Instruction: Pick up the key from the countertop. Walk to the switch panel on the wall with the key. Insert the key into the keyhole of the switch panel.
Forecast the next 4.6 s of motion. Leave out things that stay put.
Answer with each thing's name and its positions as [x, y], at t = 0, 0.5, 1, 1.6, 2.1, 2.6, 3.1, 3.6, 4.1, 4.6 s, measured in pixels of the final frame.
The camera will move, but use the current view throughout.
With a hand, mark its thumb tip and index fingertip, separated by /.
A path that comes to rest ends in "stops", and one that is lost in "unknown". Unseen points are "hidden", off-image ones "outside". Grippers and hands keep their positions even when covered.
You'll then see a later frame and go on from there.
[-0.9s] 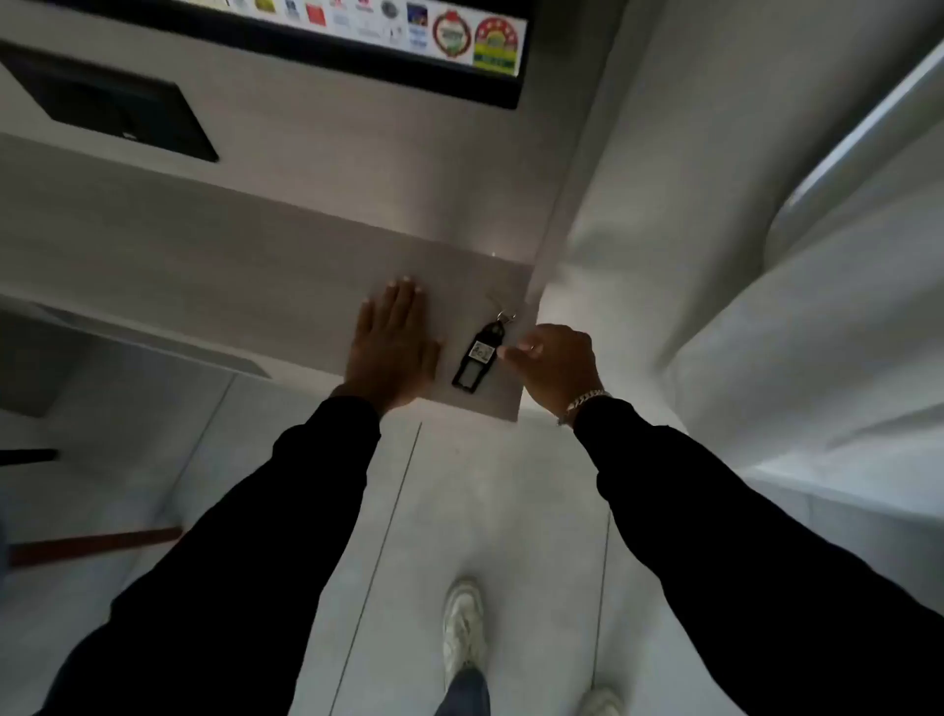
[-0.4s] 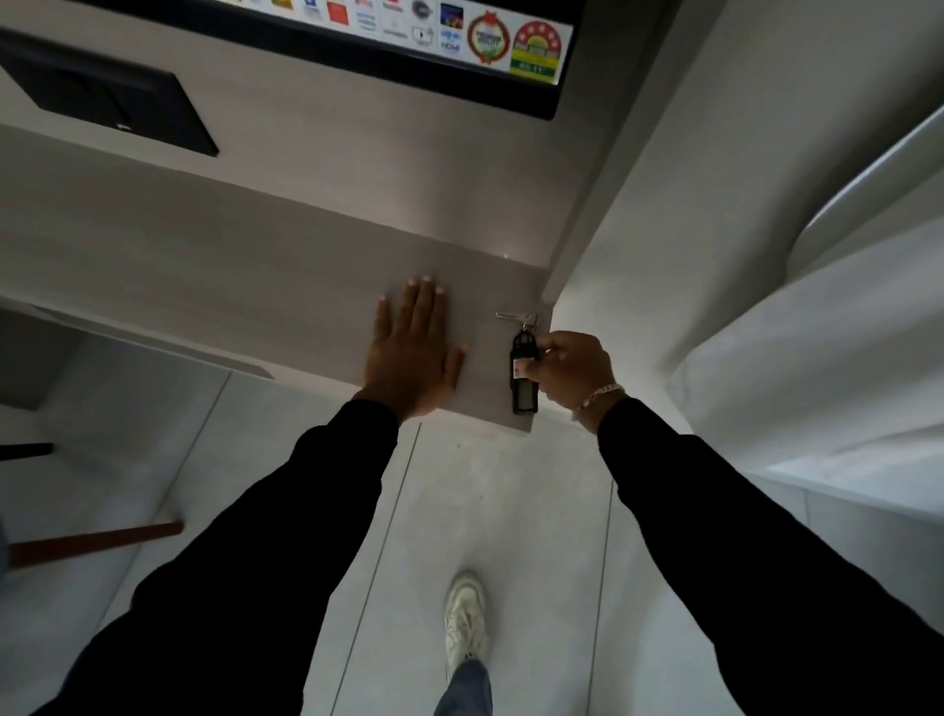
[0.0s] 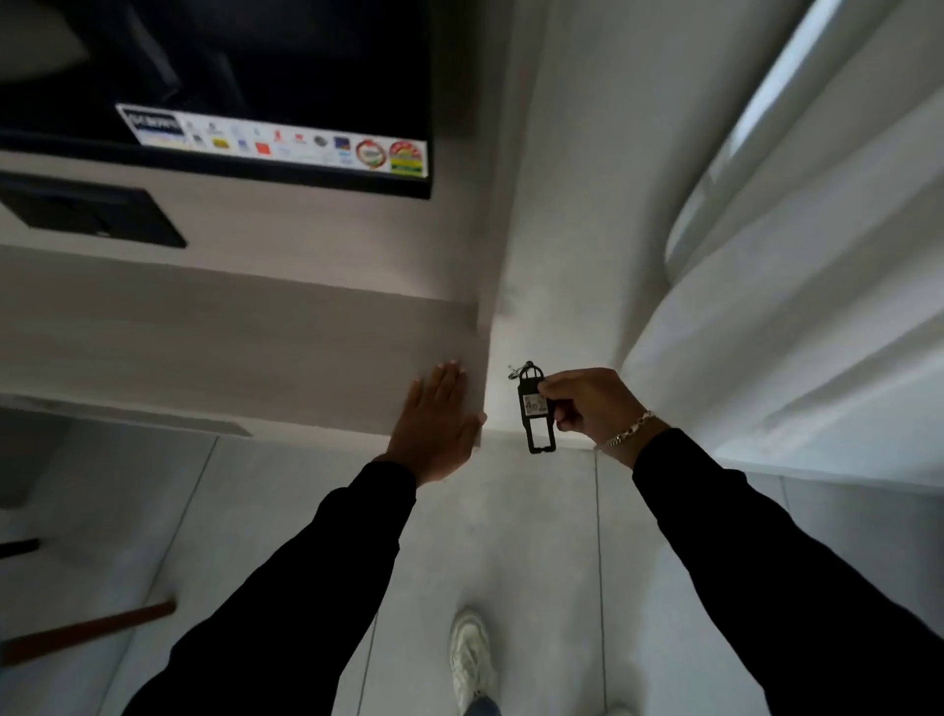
key with black QR-code fob: [534, 404] [927, 463] outside outside outside outside outside outside outside outside
left hand: [475, 412]/[458, 369] [850, 372]/[822, 287] outside outside outside outside outside outside outside outside
right hand: [541, 391]/[538, 393] [920, 445]/[936, 444] outside outside outside outside outside outside outside outside

